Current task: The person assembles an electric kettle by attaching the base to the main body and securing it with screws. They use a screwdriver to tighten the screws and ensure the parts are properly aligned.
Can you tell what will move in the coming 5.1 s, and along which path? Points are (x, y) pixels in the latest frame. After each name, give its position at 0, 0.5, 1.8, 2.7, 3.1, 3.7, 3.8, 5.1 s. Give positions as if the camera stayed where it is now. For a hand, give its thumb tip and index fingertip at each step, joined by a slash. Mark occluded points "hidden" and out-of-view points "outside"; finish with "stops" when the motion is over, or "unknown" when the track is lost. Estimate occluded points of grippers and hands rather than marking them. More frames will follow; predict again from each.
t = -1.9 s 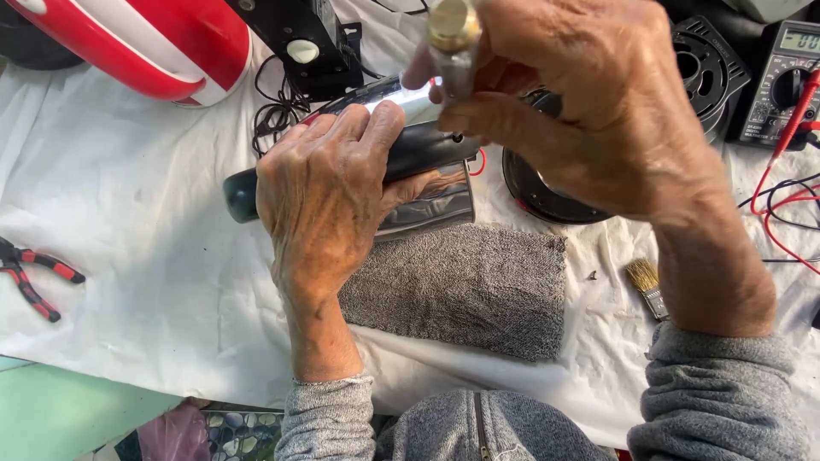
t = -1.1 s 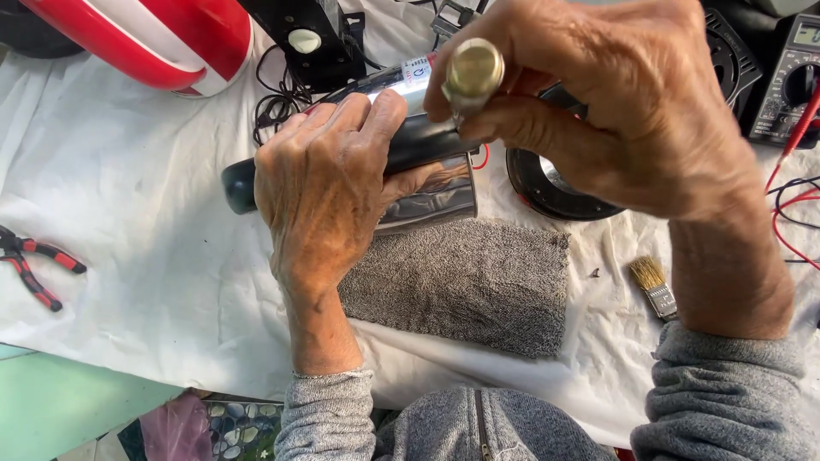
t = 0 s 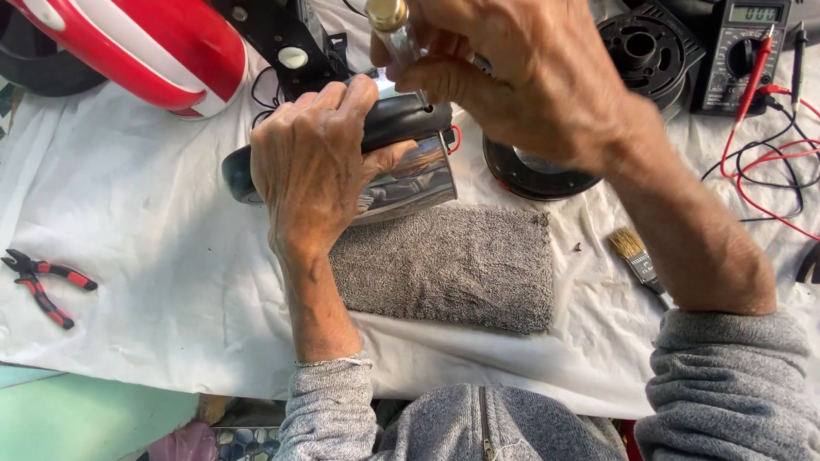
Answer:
steel electric kettle with black handle: (365, 143) (355, 147) (357, 145) (374, 163) (367, 188) (347, 160) (389, 151) (339, 121)
clear-handled screwdriver: (402, 46) (404, 39) (459, 223) (468, 233) (471, 233) (464, 245) stops
left hand: (418, 145)/(359, 109) (423, 152)/(360, 99) (424, 152)/(366, 99) (423, 204)/(371, 179) (404, 256)/(366, 259) (281, 266)/(225, 233) (319, 250)/(264, 207) (301, 218)/(259, 191)
right hand: (393, 70)/(419, 48) (399, 55)/(380, 57) (466, 227)/(434, 211) (458, 248)/(443, 239) (461, 251)/(451, 243) (457, 252)/(446, 239) (456, 254)/(442, 242) (553, 189)/(548, 160)

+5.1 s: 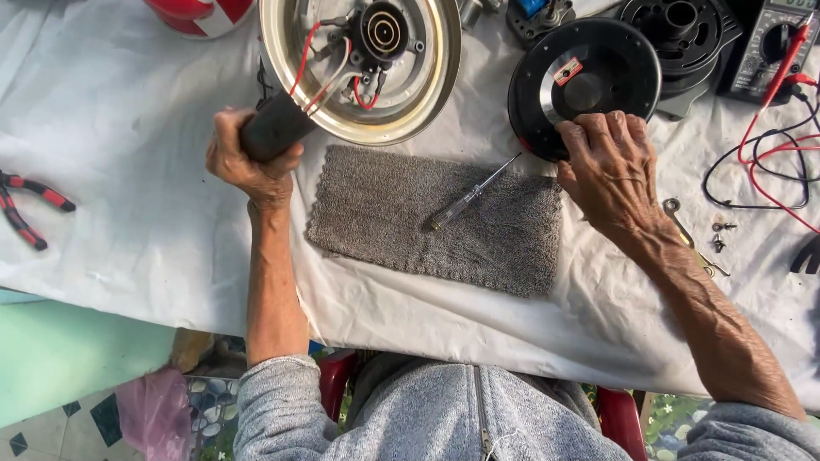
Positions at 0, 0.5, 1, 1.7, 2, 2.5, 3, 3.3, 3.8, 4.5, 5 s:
steel electric kettle with black handle: (356, 54) (349, 60) (350, 66) (367, 71) (363, 74) (346, 73) (345, 75) (330, 81) (368, 97) (359, 73) (373, 80)
round black kettle base cover: (584, 90) (581, 89) (480, 106) (438, 143) (439, 140) (439, 140) (491, 136) (473, 103) (447, 152) stops
left hand: (305, 154)/(260, 122) (293, 152)/(253, 122) (291, 151)/(253, 122) (333, 149)/(276, 124) (319, 150)/(288, 122) (335, 149)/(297, 154) (328, 154)/(297, 160) (320, 174)/(286, 176) (352, 166)/(332, 173) (354, 160)/(321, 149) (366, 168)/(322, 159)
right hand: (564, 160)/(566, 126) (579, 139)/(542, 107) (547, 120)/(528, 64) (501, 198)/(478, 174) (493, 194)/(476, 169) (482, 204)/(479, 180) (533, 172)/(545, 153) (536, 110)/(540, 108) (501, 158)/(513, 143) (688, 175)/(692, 171) (747, 250)/(753, 249)

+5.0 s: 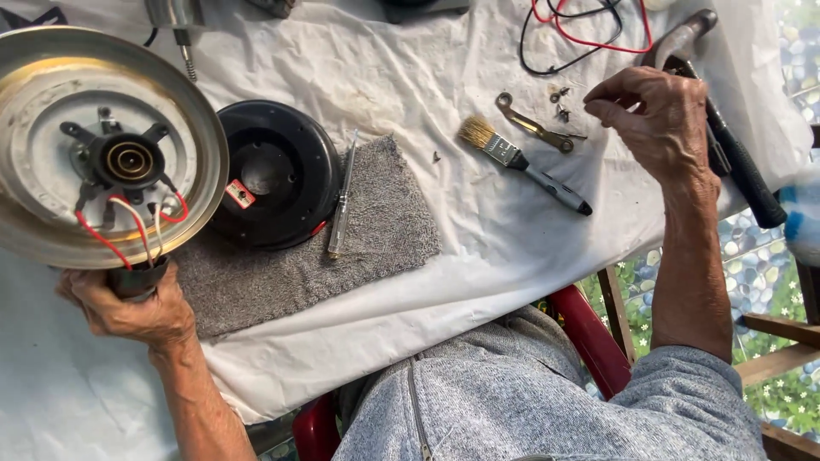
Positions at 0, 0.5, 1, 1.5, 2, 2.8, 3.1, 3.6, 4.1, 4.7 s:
steel electric kettle with black handle: (100, 151) (96, 153) (99, 175) (103, 184) (112, 186) (81, 189) (121, 184) (102, 174) (112, 174) (108, 180)
round black kettle base cover: (266, 174) (266, 174) (266, 174) (266, 174) (260, 170) (256, 114) (349, 62) (331, 68) stops
small paintbrush with grey handle: (519, 161) (519, 161) (519, 161) (519, 161) (519, 161) (519, 161) (519, 161) (519, 161) (245, 162) (160, 178)
left hand: (163, 246)/(110, 263) (157, 243)/(109, 261) (157, 262)/(110, 260) (146, 245)/(105, 258) (138, 254)/(112, 265) (149, 256)/(121, 265) (140, 258)/(118, 258) (142, 251)/(124, 266) (138, 257)/(124, 265) (151, 252)/(127, 260)
right hand: (586, 103)/(590, 100) (562, 115)/(570, 104) (563, 108)/(571, 102) (389, 179)/(386, 171) (289, 250)/(214, 197) (300, 200)/(232, 145) (361, 150)/(321, 78) (527, 156)/(534, 136) (292, 157)/(249, 143) (223, 182)/(184, 172)

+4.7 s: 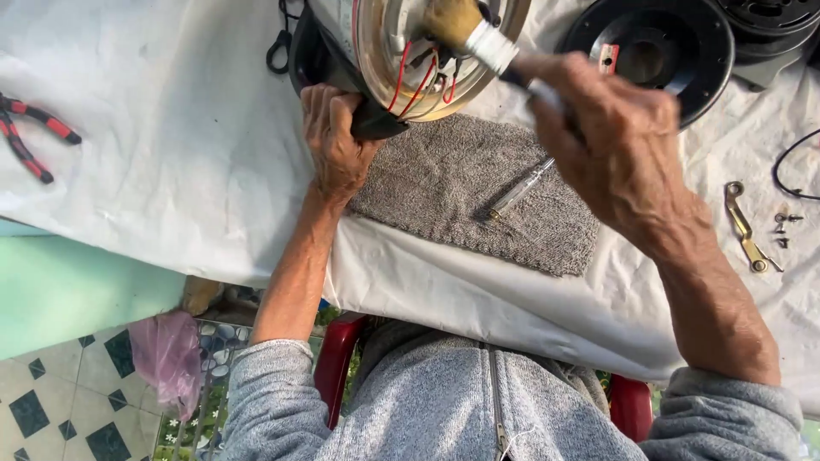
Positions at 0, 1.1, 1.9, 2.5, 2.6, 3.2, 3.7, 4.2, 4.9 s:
steel electric kettle with black handle: (410, 41) (416, 52) (419, 43) (418, 36) (424, 23) (436, 2) (409, 36) (427, 16) (439, 27)
small paintbrush with grey handle: (515, 69) (517, 13) (454, 104) (486, 138) (477, 148) (672, 213) (697, 243) (679, 236) (679, 236)
left hand: (393, 118)/(361, 111) (399, 116)/(373, 114) (400, 117)/(371, 115) (400, 122)/(371, 119) (387, 148)/(370, 118) (416, 122)/(381, 118) (406, 117)/(367, 113) (410, 131)/(367, 111) (416, 137)/(366, 121)
right hand: (545, 105)/(525, 77) (565, 33)/(532, 11) (493, 106)/(480, 105) (510, 156)/(494, 135) (499, 166)/(477, 141) (683, 234)/(693, 216) (695, 263)/(709, 255) (725, 266)/(747, 252) (798, 251)/(807, 253)

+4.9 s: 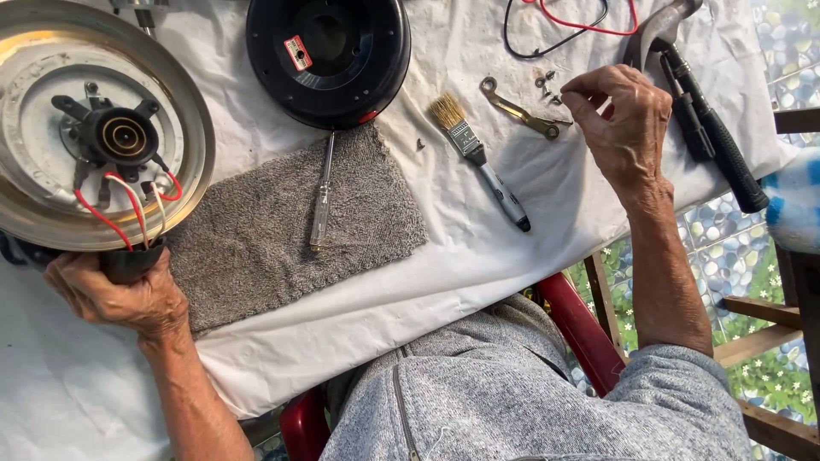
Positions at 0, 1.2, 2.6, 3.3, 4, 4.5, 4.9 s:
steel electric kettle with black handle: (92, 131) (58, 165) (60, 176) (67, 168) (47, 167) (52, 169) (63, 160)
round black kettle base cover: (328, 46) (328, 46) (149, 134) (127, 104) (87, 125) (119, 115) (134, 113)
small metal screw: (546, 93) (394, 152) hidden hidden (431, 169) stops
left hand: (162, 240)/(108, 257) (128, 246)/(99, 256) (127, 258)/(94, 258) (128, 236)/(93, 249) (125, 257)/(84, 252) (139, 258)/(96, 251) (150, 237)/(102, 247)
right hand: (564, 93)/(569, 92) (393, 153)/(393, 148) (203, 175)/(149, 197) (155, 148)/(113, 179) (131, 161)/(86, 188) (170, 208)/(103, 165) (196, 201)/(118, 170)

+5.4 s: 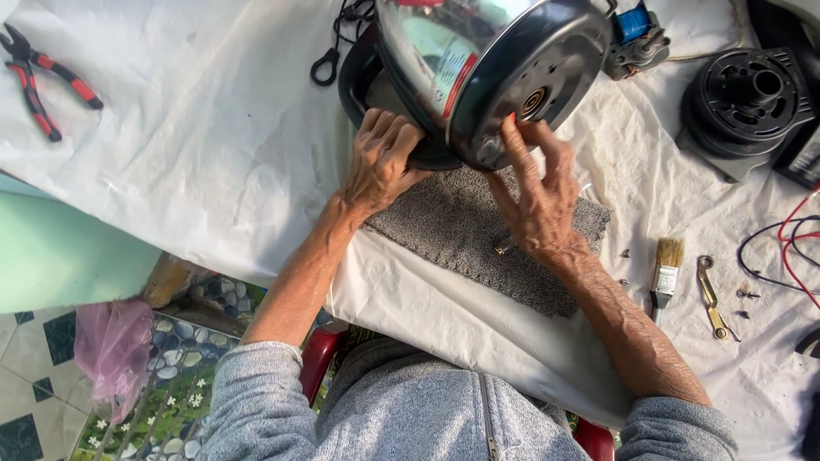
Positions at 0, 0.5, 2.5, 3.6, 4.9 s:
steel electric kettle with black handle: (480, 64) (471, 49) (453, 76) (451, 93) (457, 101)
round black kettle base cover: (532, 95) (490, 119) stops
small metal screw: (623, 282) (623, 282) (623, 282) (560, 170) hidden
left hand: (448, 148)/(420, 147) (463, 178)/(386, 77) (467, 157)/(400, 85) (467, 157)/(392, 88) (470, 155)/(383, 81)
right hand: (493, 165)/(507, 122) (480, 185)/(460, 147) (735, 203)/(727, 207) (559, 169)/(571, 170) (510, 112)/(566, 98)

